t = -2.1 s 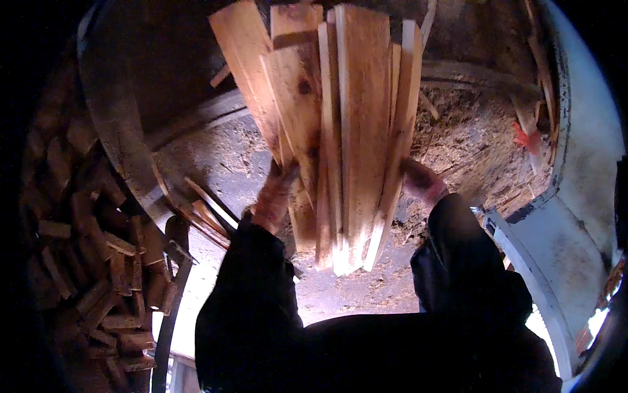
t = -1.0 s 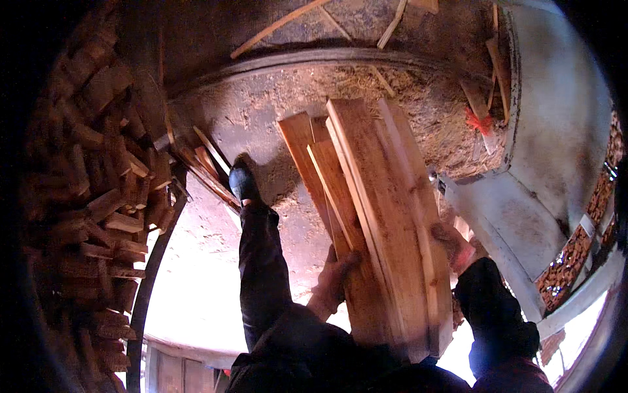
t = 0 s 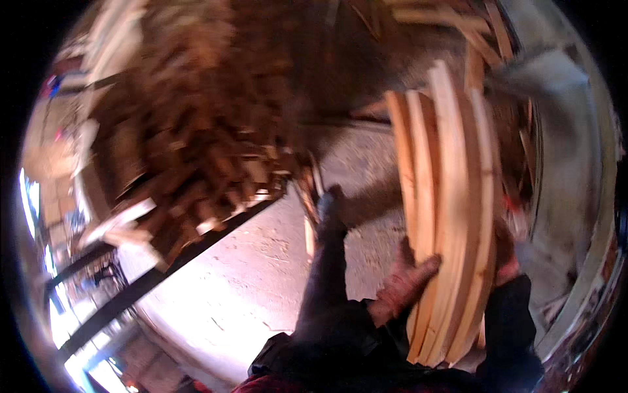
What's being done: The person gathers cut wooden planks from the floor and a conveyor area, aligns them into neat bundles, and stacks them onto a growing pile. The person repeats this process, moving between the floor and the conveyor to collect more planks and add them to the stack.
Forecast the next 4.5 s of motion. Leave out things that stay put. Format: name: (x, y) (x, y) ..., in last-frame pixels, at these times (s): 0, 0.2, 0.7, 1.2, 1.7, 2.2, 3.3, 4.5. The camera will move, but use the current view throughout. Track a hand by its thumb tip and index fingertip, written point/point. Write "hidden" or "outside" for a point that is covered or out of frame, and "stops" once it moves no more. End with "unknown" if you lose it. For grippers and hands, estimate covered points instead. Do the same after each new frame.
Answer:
bundle of wooden planks: (446, 216) (480, 189) outside outside hidden hidden outside outside
left hand: (434, 258)/(419, 235) (474, 332)/(419, 255) outside outside unknown
right hand: (502, 236)/(489, 221) (563, 223)/(533, 189) (220, 369)/(222, 330) outside unknown

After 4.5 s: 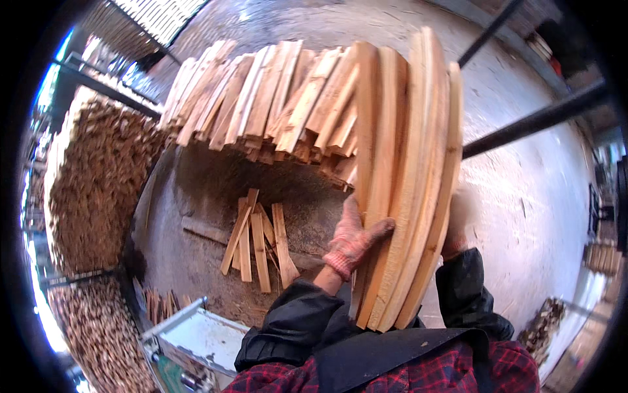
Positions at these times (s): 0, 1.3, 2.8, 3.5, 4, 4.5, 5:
bundle of wooden planks: (404, 187) (511, 176) (589, 293) (607, 263) (610, 267) (611, 271) hidden
left hand: (401, 221)/(368, 192) (465, 293)/(457, 253) (582, 287)/(582, 277) (603, 259)/(602, 254) (609, 262)/(607, 259) (612, 264)/(610, 262) (612, 272)/(611, 270)
right hand: (458, 199)/(442, 192) (498, 314)/(488, 234) (583, 315)/(578, 305) (604, 279)/(601, 273) (607, 279)/(604, 275) (608, 278)/(606, 277) (608, 284)/(606, 282)

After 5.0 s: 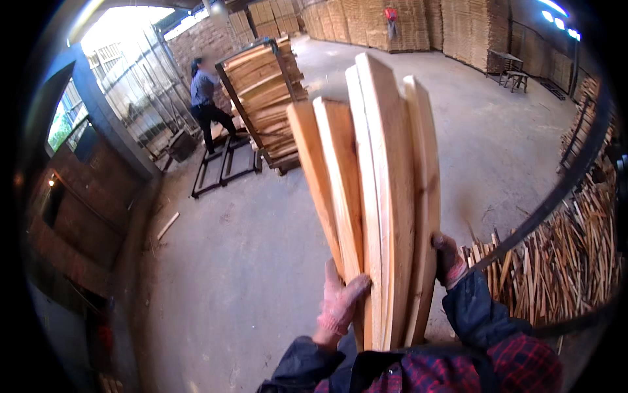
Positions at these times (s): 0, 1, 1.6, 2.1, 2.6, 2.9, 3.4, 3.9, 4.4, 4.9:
bundle of wooden planks: (378, 206) (370, 72) (352, 55) (330, 49) (306, 42) (293, 42) (285, 47) hidden hidden hidden
left hand: (369, 275)/(348, 256) (362, 79)/(357, 84) (349, 60)/(344, 64) (331, 49)/(326, 54) (306, 42)/(303, 48) (287, 38)/(284, 44) (297, 42)/(291, 42) (356, 72)/(358, 79) (386, 88)/(386, 92) (416, 118)/(414, 122)
right hand: (433, 238)/(413, 227) (390, 78)/(389, 86) (368, 56)/(366, 63) (342, 46)/(341, 52) (311, 34)/(307, 38) (290, 34)/(286, 34) (270, 44)/(267, 47) unknown

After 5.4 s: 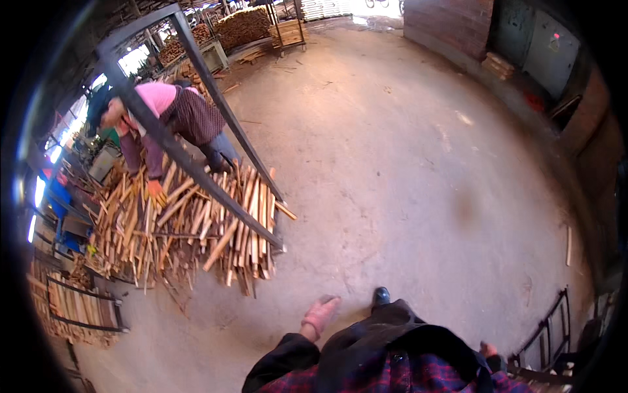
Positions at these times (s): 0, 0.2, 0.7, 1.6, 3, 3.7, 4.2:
left hand: (325, 309)/(326, 308) (297, 278)/(298, 284) (290, 131)/(292, 135) (250, 96)/(252, 97) (236, 35)/(238, 37) (226, 28)/(226, 28) (235, 36)/(235, 36)
right hand: (465, 352)/(466, 346) (406, 212)/(406, 219) (390, 173)/(390, 176) (303, 66)/(306, 70) (239, 21)/(237, 22) (233, 22)/(233, 22) (251, 32)/(251, 34)

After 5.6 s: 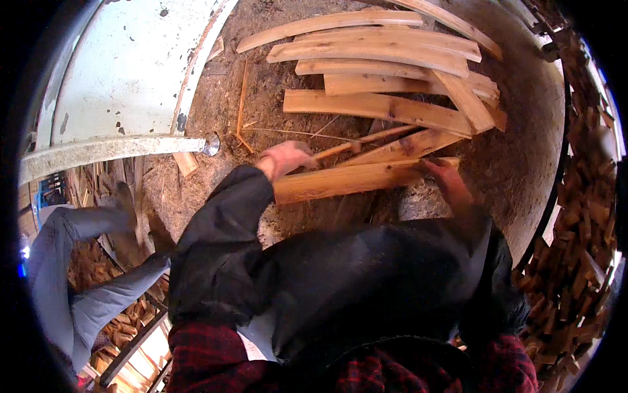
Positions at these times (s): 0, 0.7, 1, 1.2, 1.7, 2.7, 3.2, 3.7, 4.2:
thin wooden stick: (358, 142) (239, 156) stops
wide wooden plank: (363, 179) (383, 173) (387, 185) (382, 153) (373, 149) (349, 171) (326, 172) (365, 160) (359, 162)
wooden plank with dark knot: (397, 150) (397, 150) (401, 160) (392, 137) (387, 135) hidden hidden hidden hidden
flat wooden plank: (463, 98) (463, 98) (463, 98) (463, 98) (473, 126) (358, 153) (334, 162) (372, 149) (368, 159)
pale wooden plank: (368, 53) (368, 53) (368, 53) (368, 53) (368, 53) (368, 53) (368, 53) (353, 60) (387, 150)
left hand: (316, 167)/(312, 160) (343, 181)/(334, 151) (368, 198)/(364, 166) (348, 171)/(346, 138) (339, 169)/(342, 131) (352, 222)/(337, 189) (348, 183)/(340, 184) (369, 173)/(343, 168) (386, 203)/(385, 213)
right hand: (426, 161)/(421, 162) (388, 206)/(378, 197) (423, 189)/(411, 185) (495, 137)/(502, 120) (481, 184)/(499, 171) (421, 202)/(425, 160) (403, 193)/(414, 167) (410, 117)/(427, 84) (428, 210)/(427, 183)

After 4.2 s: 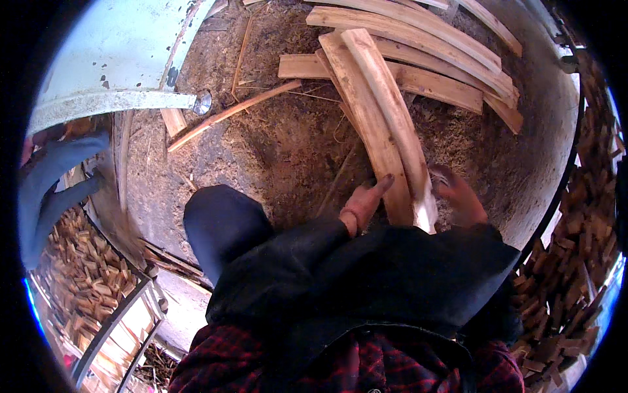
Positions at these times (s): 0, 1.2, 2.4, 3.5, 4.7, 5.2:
wide wooden plank: (361, 133) (497, 74) (335, 153) (339, 166) (343, 160) (335, 159)
flat wooden plank: (371, 130) (498, 91) (341, 144) (344, 161) (347, 156) (340, 158)
pale wooden plank: (397, 120) (529, 190) (345, 90) stops
knotty orange wooden plank: (402, 77) (402, 77) (361, 70) (349, 122) stops
light brown wooden plank: (432, 64) (432, 64) (432, 64) (420, 50) (351, 119) (355, 125)
long pale wooden plank: (422, 41) (422, 41) (422, 41) (422, 41) (422, 41) (413, 14)
left hand: (386, 179)/(382, 190) (491, 164)/(475, 103) (347, 140)/(335, 145) (335, 140)/(332, 143) (337, 133)/(326, 138) (331, 133)/(322, 144)
right hand: (431, 192)/(431, 163) (482, 174)/(489, 132) (417, 114)/(426, 87) (447, 71)/(438, 32) (380, 142)/(391, 91) (453, 41)/(456, 11)

